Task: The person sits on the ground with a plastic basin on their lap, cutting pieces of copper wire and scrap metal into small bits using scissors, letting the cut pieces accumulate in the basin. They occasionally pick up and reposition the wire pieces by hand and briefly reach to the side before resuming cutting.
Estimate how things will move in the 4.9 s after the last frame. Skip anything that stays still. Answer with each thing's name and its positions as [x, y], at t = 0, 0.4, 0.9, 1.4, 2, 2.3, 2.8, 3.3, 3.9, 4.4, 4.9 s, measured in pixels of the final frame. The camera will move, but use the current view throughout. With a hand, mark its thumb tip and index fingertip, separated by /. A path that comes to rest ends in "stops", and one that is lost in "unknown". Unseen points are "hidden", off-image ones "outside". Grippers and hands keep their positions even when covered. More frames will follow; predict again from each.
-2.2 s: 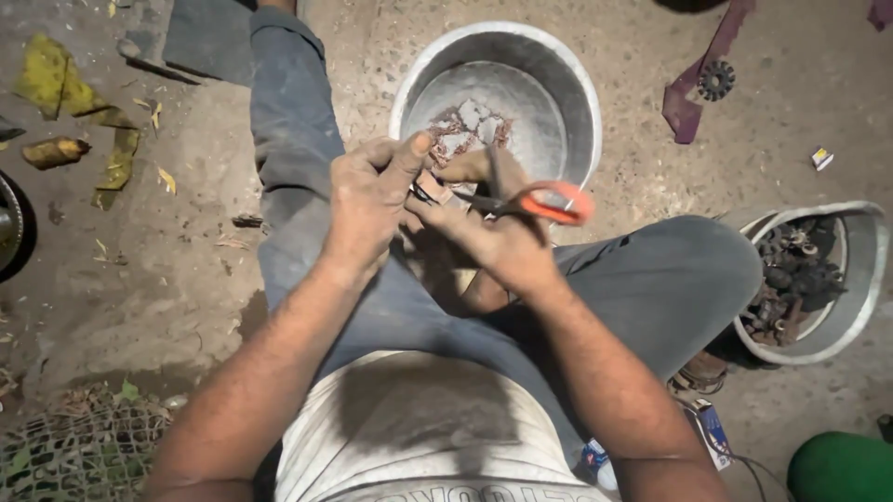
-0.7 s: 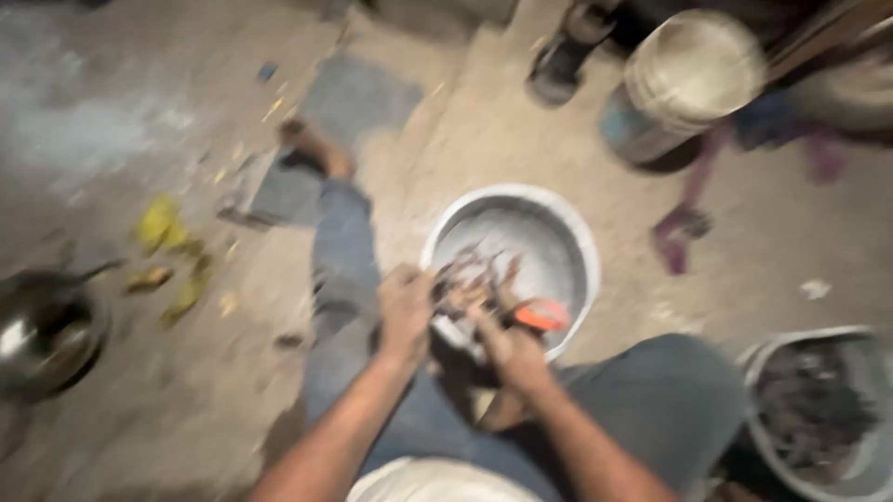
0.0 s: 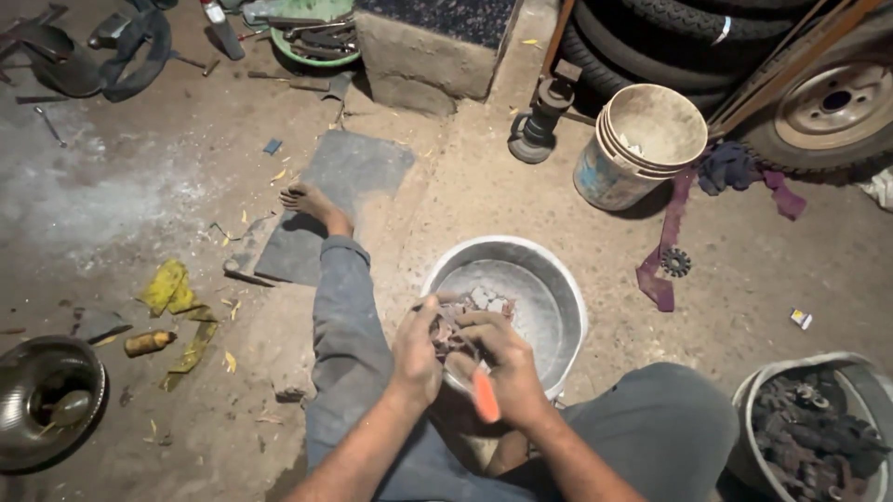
orange-handled scissors: [474, 370] [524, 350] [520, 361] [547, 357] [510, 368] [532, 366] [524, 368] [525, 367] [524, 364] [516, 371] [512, 367]
small metal motor core with copper windings: [445, 332] [422, 332] [431, 333] [437, 340] [460, 350] [474, 335] [473, 340] [471, 348] [424, 339] stops
left hand: [426, 300]/[451, 299] [389, 301]/[433, 306] [394, 303]/[441, 305] [409, 314]/[452, 304] [467, 368]/[470, 300] [457, 335]/[469, 316] [465, 339]/[479, 314] [465, 339]/[475, 321] [439, 347]/[436, 311] stops
right hand: [453, 360]/[457, 339] [496, 347]/[492, 331] [498, 356]/[496, 347] [524, 356]/[514, 345] [487, 361]/[479, 347] [511, 343]/[503, 330] [509, 353]/[501, 333] [512, 354]/[496, 332] [501, 364]/[492, 350] [492, 366]/[489, 356] [491, 364]/[484, 350]

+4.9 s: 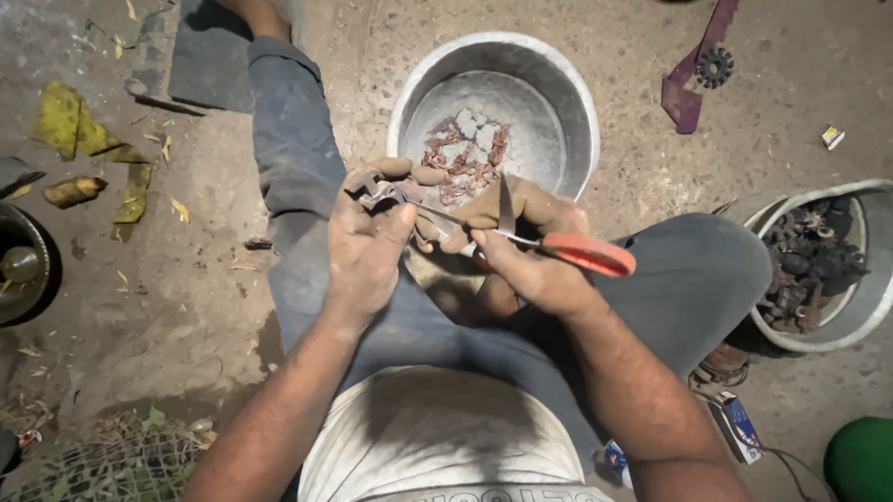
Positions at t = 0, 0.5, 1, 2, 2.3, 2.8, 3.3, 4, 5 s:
orange-handled scissors: [511, 237] [510, 206] [500, 213] [500, 182] [496, 210] [518, 199] [529, 203] [504, 188] [494, 205]
small metal motor core with copper windings: [382, 199] [394, 221] [392, 215] [401, 193] [416, 193] [382, 193] [386, 194] [389, 201] [397, 218]
left hand: [410, 208]/[403, 167] [391, 209]/[413, 177] [387, 171]/[409, 189] [376, 141]/[419, 174] [406, 156]/[428, 169] [370, 170]/[396, 167] [379, 174]/[398, 168] [372, 174]/[406, 183] [385, 169]/[419, 205]
right hand: [482, 233]/[473, 213] [476, 213]/[470, 211] [459, 211]/[459, 217] [466, 180]/[456, 191] [451, 204]/[444, 195] [468, 200]/[459, 191] [481, 198]/[455, 192] [465, 186]/[453, 194] [455, 219]/[449, 214]

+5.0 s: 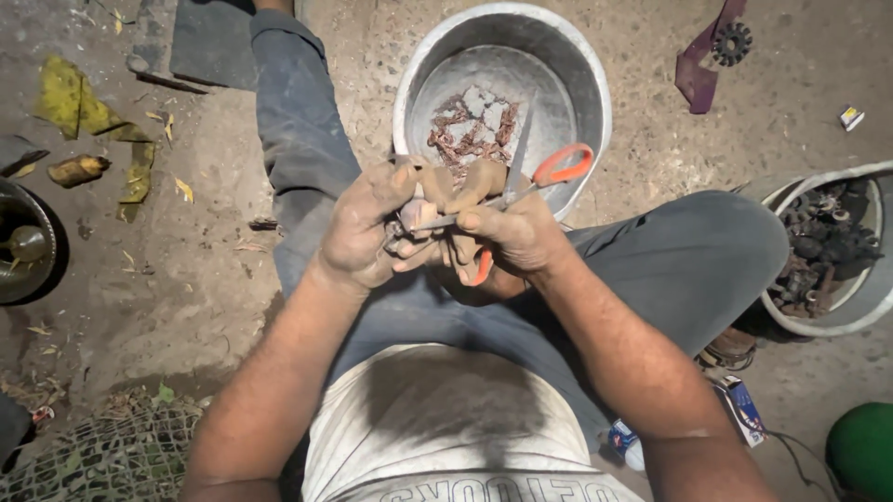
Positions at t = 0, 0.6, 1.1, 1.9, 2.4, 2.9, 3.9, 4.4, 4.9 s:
orange-handled scissors: [505, 201] [516, 232] [515, 247] [542, 209] [518, 182] [520, 201] [419, 207] [422, 232] [420, 235]
small metal motor core with copper windings: [410, 213] [407, 202] [416, 198] [423, 201] [413, 194] [409, 164] [285, 108] [327, 122] [333, 128]
left hand: [399, 166]/[432, 201] [399, 154]/[422, 189] [430, 169]/[444, 178] [420, 158]/[443, 186] [399, 146]/[431, 181] [439, 177]/[437, 157] [327, 168]/[315, 105] [328, 173]/[343, 98] [350, 178]/[353, 93]
right hand: [467, 214]/[460, 208] [448, 224]/[445, 207] [476, 260]/[470, 226] [479, 216]/[475, 203] [474, 190]/[473, 190] [454, 190]/[457, 195] [489, 213]/[439, 209] [480, 287]/[410, 248] [441, 301]/[426, 251]

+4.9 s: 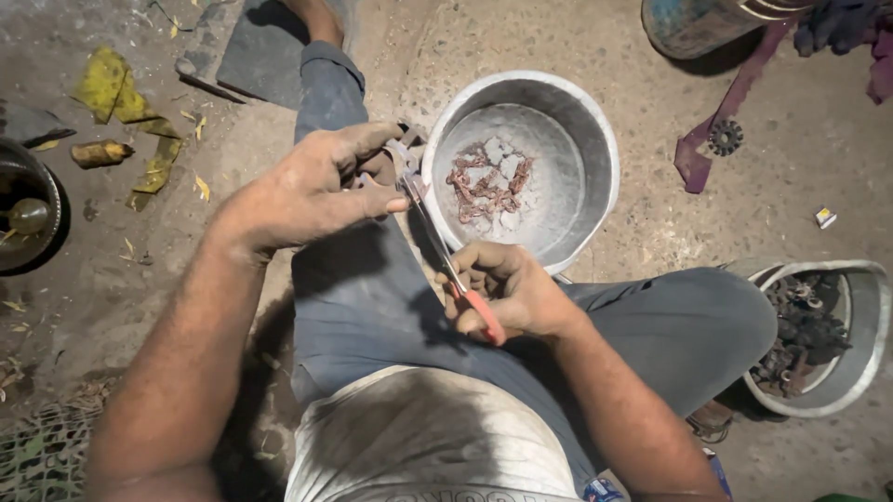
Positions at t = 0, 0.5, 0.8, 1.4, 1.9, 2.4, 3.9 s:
orange-handled scissors: [449, 268] [460, 263] [464, 260] [470, 260] [516, 229] [731, 282] hidden
small metal motor core with copper windings: [393, 163] [417, 195] [412, 195] [428, 197] [448, 169] [477, 153] [510, 206]
left hand: [402, 208]/[415, 136] [430, 232]/[438, 169] [422, 239]/[435, 186] [435, 228]/[456, 165] [447, 205]/[460, 151] [477, 173]/[485, 153] [505, 163]/[512, 198]
right hand: [461, 331]/[450, 283] [448, 299]/[471, 238] [469, 288]/[473, 250] [491, 296]/[465, 279] [528, 272]/[489, 238] [683, 288]/[689, 252] [533, 189]/[533, 186]

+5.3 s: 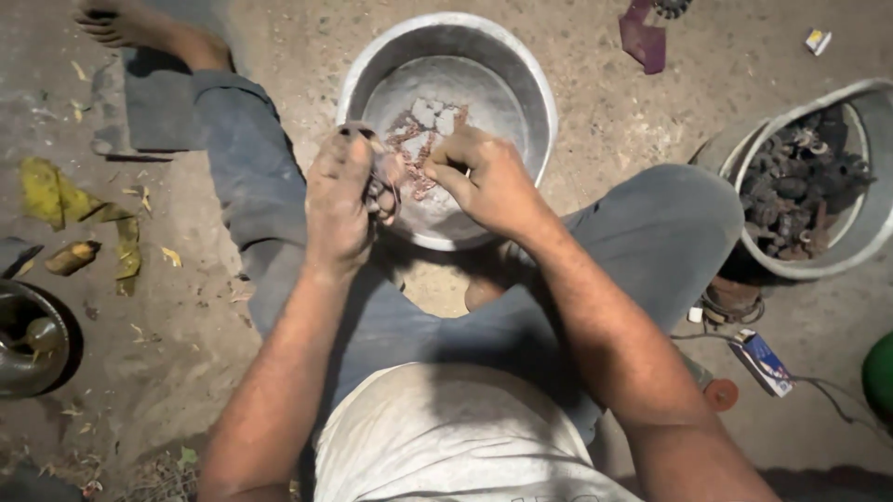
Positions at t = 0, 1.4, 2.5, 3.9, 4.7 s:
small metal motor core with copper windings: [374, 165] [353, 148] [369, 150] [343, 178] [361, 151]
left hand: [360, 143]/[377, 148] [364, 117]/[361, 118] [353, 115]/[365, 121] [359, 172]/[350, 153] [378, 130]/[377, 130]
right hand: [433, 164]/[437, 158] [455, 190]/[446, 183] [409, 176]/[403, 164] [497, 139]/[491, 135] [423, 156]/[420, 150]

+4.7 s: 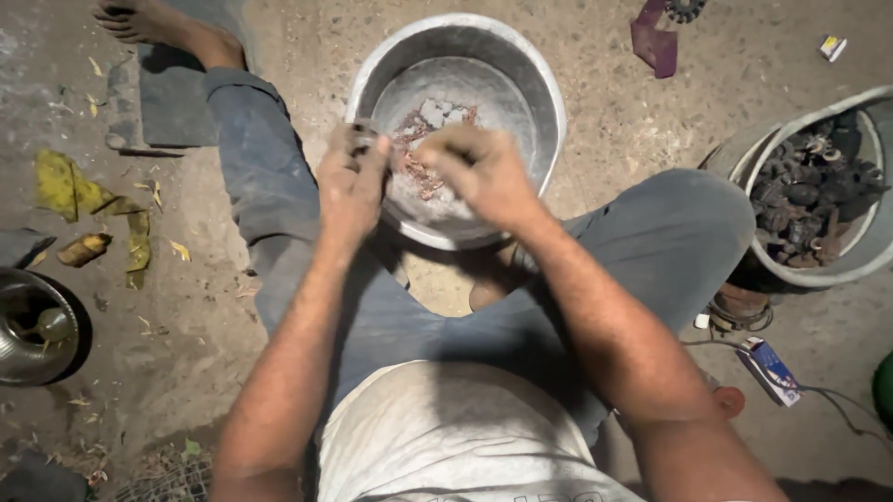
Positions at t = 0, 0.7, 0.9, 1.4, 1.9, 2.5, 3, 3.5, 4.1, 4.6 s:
small metal motor core with copper windings: [367, 151] [364, 149] [366, 154] [400, 178] [384, 180] [410, 170] [338, 159] [345, 155] [383, 157] [388, 160]
left hand: [384, 130]/[383, 131] [360, 126]/[368, 127] [377, 141]/[373, 133] [412, 165]/[416, 158] [398, 171]/[395, 163] [425, 169]/[425, 167] [298, 110]/[339, 128] [325, 131]/[348, 134] [366, 143]/[369, 124] [383, 147]/[384, 130]
right hand: [428, 157]/[426, 151] [425, 206]/[419, 198] [440, 177]/[435, 126] [448, 140]/[445, 135] [480, 120]/[478, 106] [435, 153]/[432, 145] [419, 189]/[414, 181] [458, 131]/[462, 111] [416, 172]/[419, 161] [419, 178]/[424, 175]

